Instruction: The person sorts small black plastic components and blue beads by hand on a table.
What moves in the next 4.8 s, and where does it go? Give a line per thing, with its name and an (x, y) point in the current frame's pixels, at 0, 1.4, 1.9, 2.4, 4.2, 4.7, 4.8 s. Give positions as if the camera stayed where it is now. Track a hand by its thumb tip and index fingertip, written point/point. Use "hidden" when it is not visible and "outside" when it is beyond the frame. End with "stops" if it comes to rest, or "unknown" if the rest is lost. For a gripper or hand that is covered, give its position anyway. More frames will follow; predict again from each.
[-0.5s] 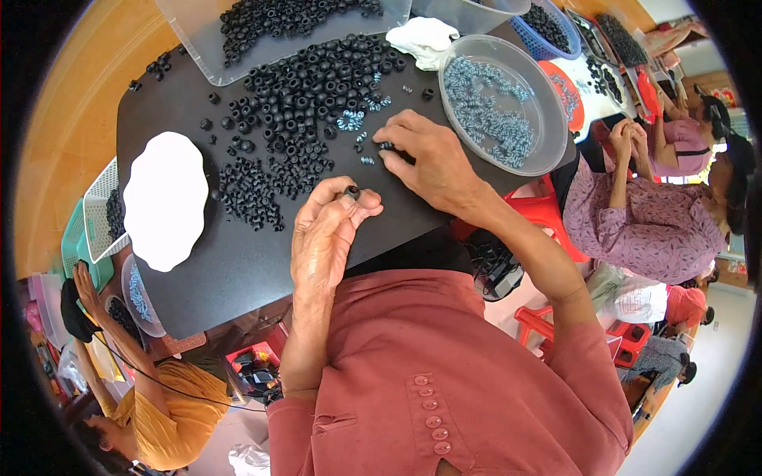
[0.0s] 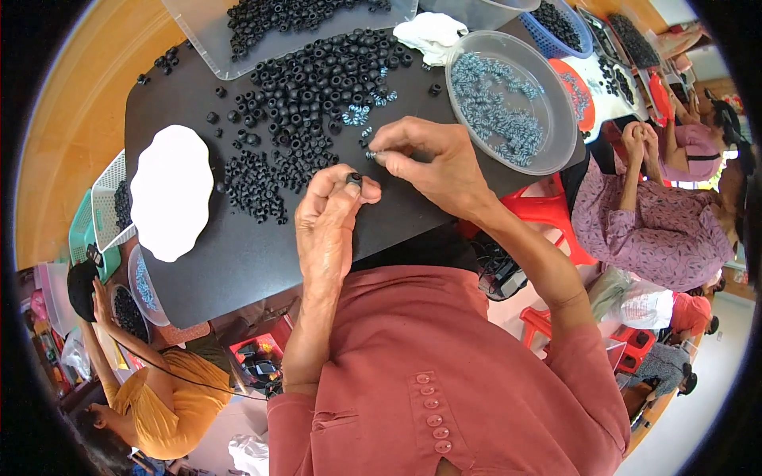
black plastic barrel shell: (354, 180) (336, 198) (353, 194) (368, 189) (373, 178) (432, 51) hidden
bunch of black plastic components: (418, 156) hidden (400, 183) (412, 188) (407, 190) hidden hidden
left hand: (350, 185)/(353, 172) (334, 205)/(336, 193) (348, 201)/(351, 185) (365, 194)/(370, 176) (363, 188)/(373, 176) (309, 214)/(323, 206) (306, 212)/(326, 205)
right hand: (388, 159)/(381, 149) (366, 145)/(361, 133) (370, 190)/(359, 182) (381, 189)/(372, 178) (374, 194)/(369, 168) (429, 65)/(433, 41) outside

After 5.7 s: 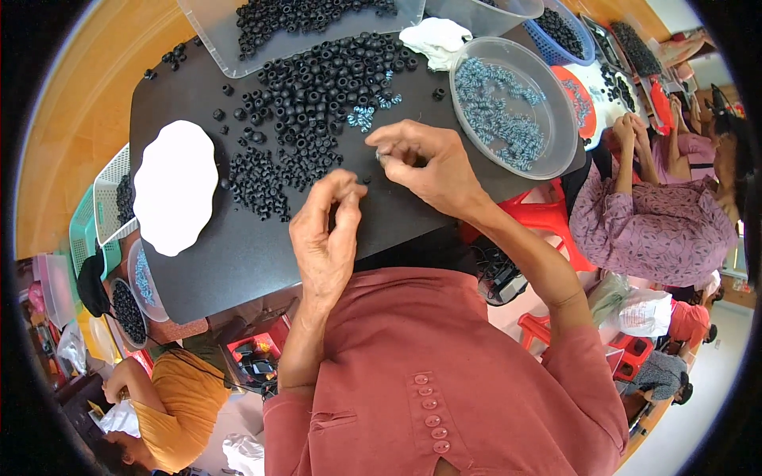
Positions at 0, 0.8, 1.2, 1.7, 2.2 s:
small blue spring: (380, 155) (381, 160) (387, 159) (394, 155) (396, 158)
left hand: (351, 199)/(352, 181) (370, 171)/(370, 154) (374, 168)/(378, 159) (383, 164)/(388, 148) (381, 161)/(385, 150)
right hand: (386, 167)/(374, 147) (386, 159)/(383, 152) (388, 163)/(389, 155) stops

